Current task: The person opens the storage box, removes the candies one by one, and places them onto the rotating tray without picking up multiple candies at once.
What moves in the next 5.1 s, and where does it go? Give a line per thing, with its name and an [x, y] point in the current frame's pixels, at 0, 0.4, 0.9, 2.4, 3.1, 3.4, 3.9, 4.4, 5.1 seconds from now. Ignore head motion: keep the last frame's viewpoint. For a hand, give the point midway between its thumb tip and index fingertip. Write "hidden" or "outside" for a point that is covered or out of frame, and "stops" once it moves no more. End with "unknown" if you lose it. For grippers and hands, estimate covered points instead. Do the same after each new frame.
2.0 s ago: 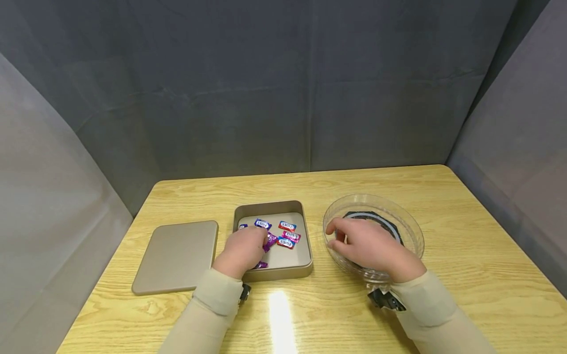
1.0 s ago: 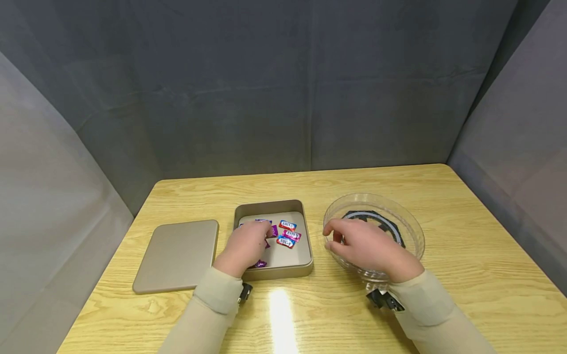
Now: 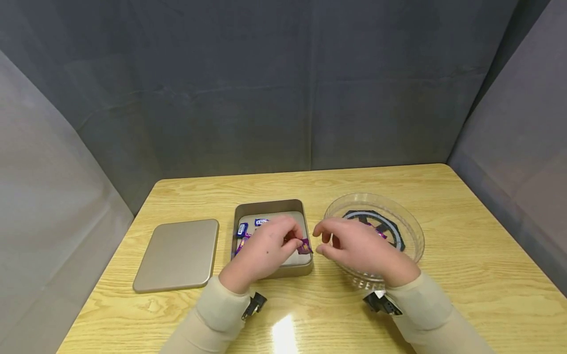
purple candy packet: [304, 247] [314, 247] [317, 242] [382, 227] hidden hidden hidden hidden hidden
purple candy packet: [242, 245] [242, 245] [242, 245] [242, 245] hidden hidden hidden hidden [266, 239]
left hand: [309, 239] [317, 243] [321, 242] [313, 239] [302, 237] [289, 233] [272, 234] [276, 241] [277, 237]
right hand: [323, 241] [318, 249] [322, 245] [389, 226] [374, 224] [361, 227] [356, 229] [354, 229] [351, 231]

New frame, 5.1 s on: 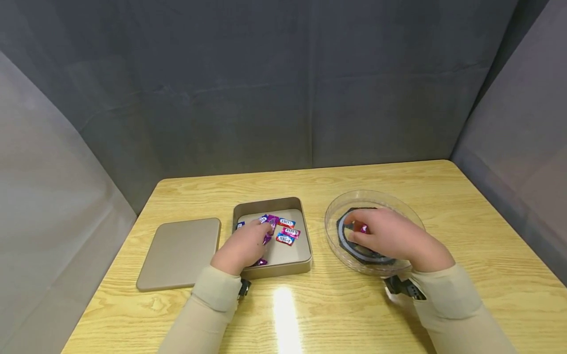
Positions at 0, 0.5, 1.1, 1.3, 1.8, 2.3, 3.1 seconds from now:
purple candy packet: [267, 238] [266, 238] [268, 234] [274, 241] [301, 241] [313, 241] [345, 221]
left hand: [278, 236] [276, 235] [282, 231] [288, 228] [304, 235] [316, 240] [318, 240]
right hand: [352, 229] [352, 230] [347, 233] [343, 234] [327, 239] [320, 245] [358, 223]

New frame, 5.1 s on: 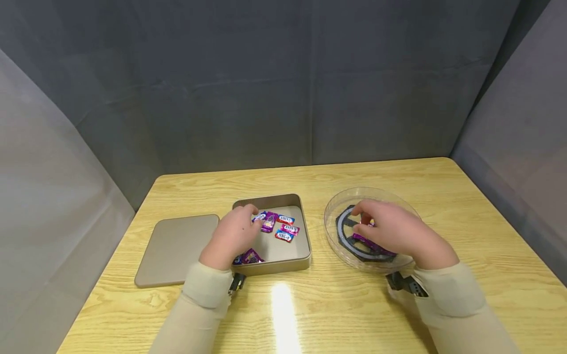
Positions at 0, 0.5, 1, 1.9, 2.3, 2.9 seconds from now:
left hand: [269, 215] [276, 230] [271, 235] [267, 238] [269, 238] [280, 226]
right hand: [358, 222] [357, 223] [356, 224] [350, 228] [350, 228] [344, 230]

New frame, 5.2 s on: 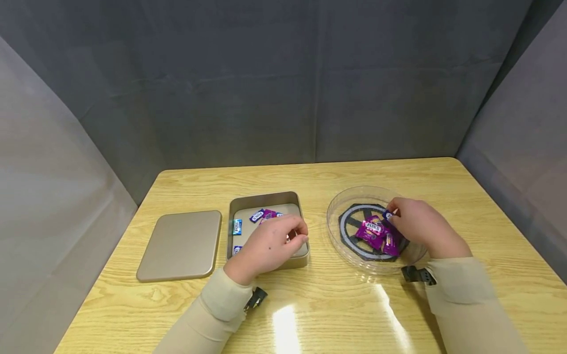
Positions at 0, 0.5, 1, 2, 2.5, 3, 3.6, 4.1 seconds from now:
red and blue wrapped candy: hidden hidden [285, 234] [281, 243] [277, 243] [278, 239] [296, 232] [310, 238]
left hand: [314, 236] [310, 233] [291, 224] [291, 238] [283, 240] [286, 237] [305, 233] [316, 236]
right hand: [393, 213] [391, 216] [379, 214] [371, 216] [368, 217] [366, 217] [352, 219] [331, 233]

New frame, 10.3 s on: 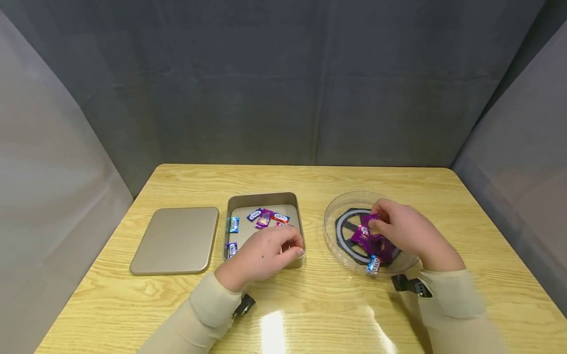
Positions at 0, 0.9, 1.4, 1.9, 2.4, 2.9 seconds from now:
purple candy packet: [264, 218] [264, 218] [264, 218] [266, 217] [269, 222] [269, 236]
left hand: [309, 249] [307, 249] [284, 229] [284, 232] [285, 231] [277, 236]
right hand: [376, 221] [378, 230] [372, 226] [368, 227] [366, 227] [361, 229]

